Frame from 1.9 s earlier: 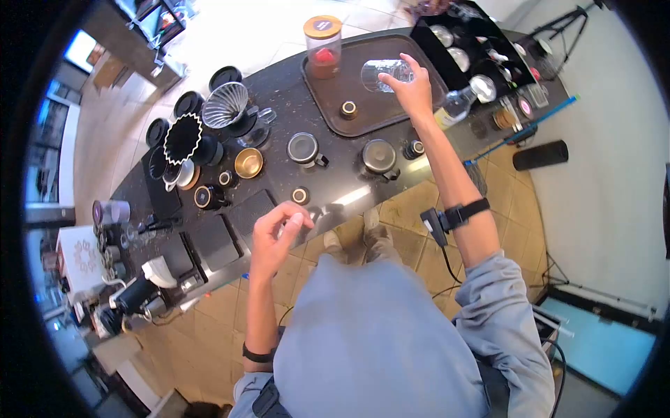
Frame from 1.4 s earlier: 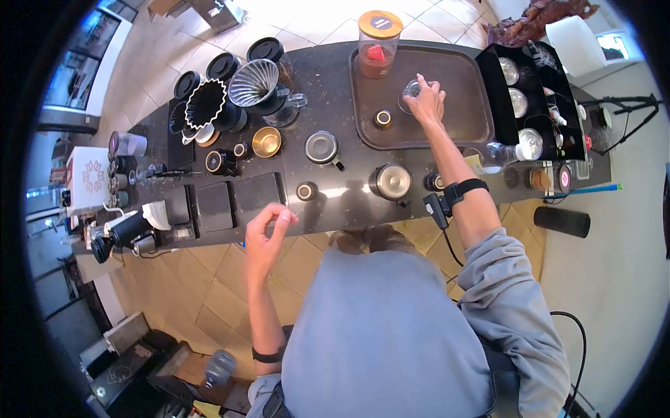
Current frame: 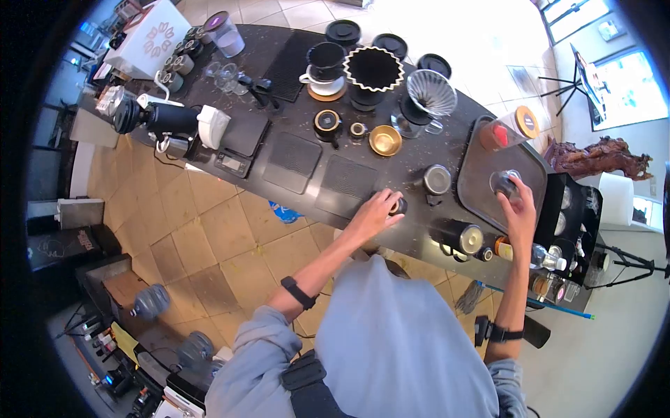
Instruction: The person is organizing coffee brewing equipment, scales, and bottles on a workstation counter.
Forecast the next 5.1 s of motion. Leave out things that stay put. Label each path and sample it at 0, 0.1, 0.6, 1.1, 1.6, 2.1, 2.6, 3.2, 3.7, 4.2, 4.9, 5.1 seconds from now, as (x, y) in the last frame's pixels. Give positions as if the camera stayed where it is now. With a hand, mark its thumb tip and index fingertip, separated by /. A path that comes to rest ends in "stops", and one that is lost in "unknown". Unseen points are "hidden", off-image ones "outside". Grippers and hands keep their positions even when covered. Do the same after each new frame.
small dark ceramic cup: (397, 206) (389, 208) (310, 220) (217, 285) (147, 274) (93, 204) (109, 86) (191, 58) (203, 71) (202, 76) (202, 82) (202, 84)
small brown glazed cup: (506, 188) (505, 197) (386, 234) (299, 299) (202, 249) (158, 155) (166, 57) (204, 60) (215, 72) (215, 76) stops
left hand: (400, 217)/(400, 198) (394, 217)/(391, 197) (300, 237)/(300, 216) (208, 305)/(207, 285) (135, 290)/(135, 272) (84, 221)/(83, 207) (100, 99)/(99, 83) (178, 68)/(184, 54) (190, 76)/(200, 62) (200, 71)/(205, 68) (204, 74)/(208, 71) (200, 78)/(204, 75)
right hand: (502, 198)/(512, 178) (497, 205)/(509, 184) (376, 260)/(382, 230) (289, 326)/(291, 303) (176, 276)/(181, 249) (128, 177)/(139, 154) (144, 73)/(158, 51) (191, 69)/(196, 55) (207, 81)/(211, 68) (209, 90)/(217, 69) (214, 79)/(217, 76) (213, 78)/(216, 75)

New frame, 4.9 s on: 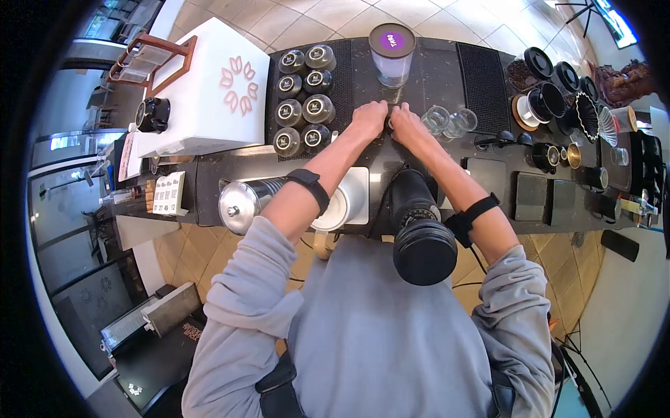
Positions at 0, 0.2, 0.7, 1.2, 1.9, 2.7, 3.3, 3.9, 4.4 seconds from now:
left hand: (380, 118)/(381, 112) (375, 125)/(376, 119) (375, 130)/(377, 118) (392, 114)/(388, 104) (223, 201)/(245, 204) (572, 353)/(569, 348) (577, 181)/(583, 170) (561, 158)/(565, 147) (559, 164)/(562, 149)
right hand: (396, 121)/(396, 117) (397, 121)/(397, 116) (396, 123)/(397, 118) (406, 119)/(405, 109) (541, 234)/(539, 221) (556, 351)/(557, 345) (591, 309)/(591, 304) (620, 236)/(623, 228) (613, 215)/(617, 204)

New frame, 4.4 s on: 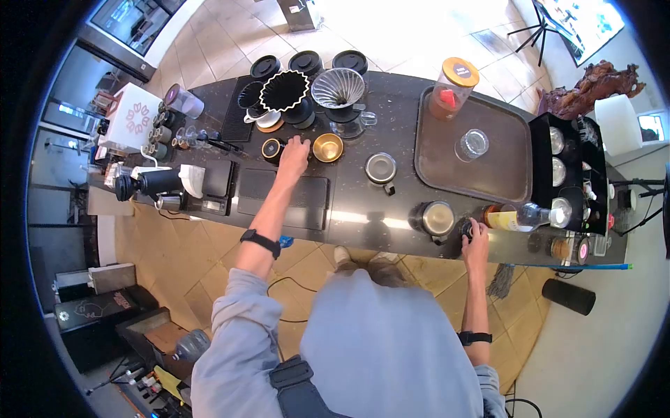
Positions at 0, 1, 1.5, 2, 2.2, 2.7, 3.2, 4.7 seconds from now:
small dark cup with speckled rim: (304, 149) (249, 249) (153, 307) (102, 263) (92, 231) (108, 148) (152, 121) (182, 130)
small mottled ceramic cup: (467, 229) (377, 221) (192, 259) (151, 206) (145, 173) (142, 133) (169, 126) (186, 129)
left hand: (302, 159)/(306, 142) (247, 262)/(243, 235) (155, 317)/(150, 298) (103, 267)/(98, 258) (94, 236)/(89, 228) (111, 151)/(108, 140) (154, 128)/(157, 116) (182, 135)/(187, 124)
right hand: (466, 238)/(473, 219) (377, 231)/(383, 200) (193, 265)/(192, 243) (150, 210)/(152, 189) (143, 174)/(146, 157) (143, 140)/(144, 127) (171, 132)/(169, 121) (186, 128)/(189, 127)

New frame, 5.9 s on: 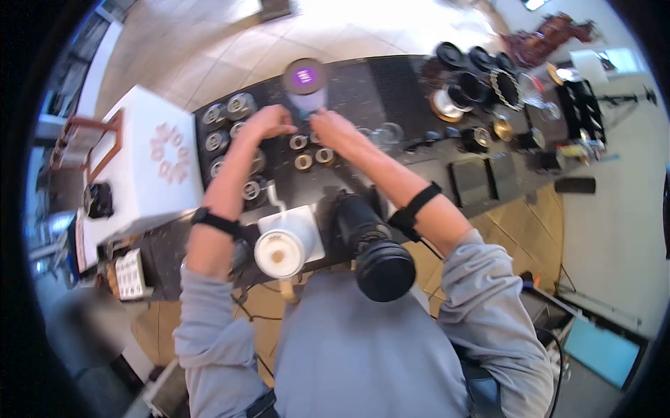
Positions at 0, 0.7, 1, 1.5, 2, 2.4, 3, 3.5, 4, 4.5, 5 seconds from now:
black mug with tan base ring: (475, 139) (475, 139) (475, 139) (475, 139) (476, 138) (481, 139) (423, 94) (408, 107) (411, 110) (415, 111) (429, 126)
left hand: (295, 133)/(283, 128) (158, 63)/(169, 76) (59, 226)/(70, 211) (474, 354)/(466, 340) (465, 232)/(463, 222) (458, 235)/(461, 222) (456, 241)/(456, 232) (451, 243)/(450, 240) (448, 240)/(448, 241) (449, 241)/(451, 237) (451, 239)/(451, 230)
right hand: (318, 129)/(316, 128) (457, 152)/(449, 140) (489, 181)/(482, 175) (502, 157)/(502, 145) (476, 150)/(481, 125) (479, 152)/(486, 125) (424, 108)/(422, 75) (406, 121)/(406, 91) (407, 127)/(408, 95) (407, 127)/(410, 98) (482, 101)/(471, 85)

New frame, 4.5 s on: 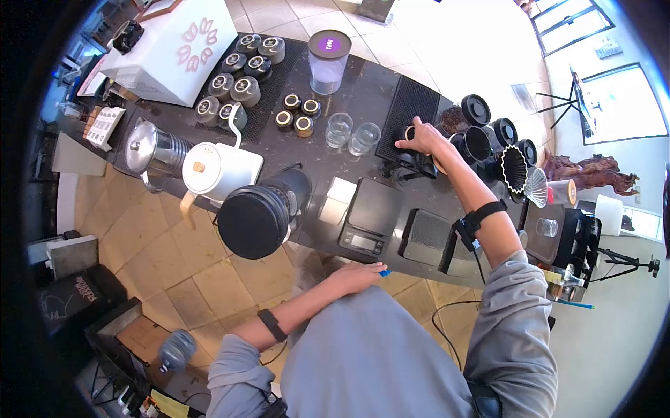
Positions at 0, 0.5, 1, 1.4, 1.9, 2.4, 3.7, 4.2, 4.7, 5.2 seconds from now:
glossy black mug: hidden (109, 97) (109, 97) (109, 97) (109, 97) (109, 97) (109, 97) (112, 95) (114, 92) (74, 87)
left hand: (370, 280)/(376, 279) (374, 280)/(380, 272) (363, 294)/(369, 289) (243, 319)/(246, 312) (165, 353)/(166, 348) (157, 320)/(161, 319) (86, 124)/(88, 111) (111, 101)/(116, 85) (112, 99)/(115, 87) (69, 89)/(78, 76)
right hand: (395, 147)/(417, 127) (467, 122)/(464, 105) (409, 309)/(402, 308) (256, 336)/(262, 329) (250, 290)/(257, 291) (194, 242)/(200, 243) (90, 128)/(93, 127) (100, 54)/(103, 28) (123, 46)/(143, 19) (116, 42)/(130, 20)

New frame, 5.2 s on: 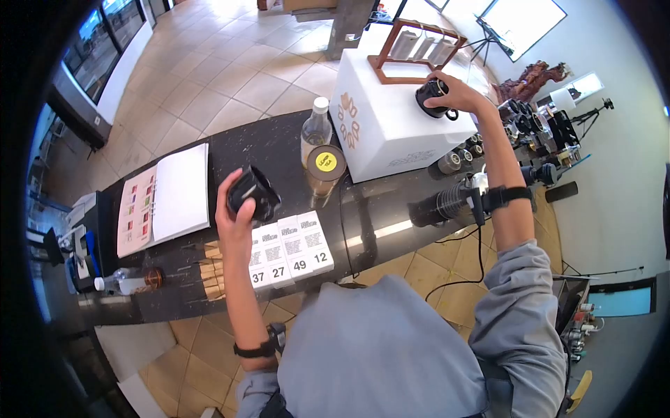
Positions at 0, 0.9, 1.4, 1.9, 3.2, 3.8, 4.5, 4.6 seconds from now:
glossy black mug: (253, 195) (485, 273) (554, 283) (565, 249) (564, 177) (558, 169) (552, 164) (552, 164)
black ceramic mug: (434, 98) (523, 291) (551, 323) (568, 287) (566, 157) (504, 113) (492, 118) (492, 118)
left hand: (254, 200)/(242, 174) (489, 286)/(478, 247) (560, 288)/(551, 265) (568, 251)/(564, 241) (568, 181)/(560, 169) (563, 175)/(555, 162) (559, 170)/(549, 158) (559, 169)/(549, 157)
right hand: (429, 104)/(429, 81) (531, 307)/(530, 275) (558, 330)/(556, 316) (574, 288)/(572, 282) (569, 162)/(565, 149) (505, 119)/(501, 105) (493, 125)/(488, 112) (493, 125)/(488, 112)

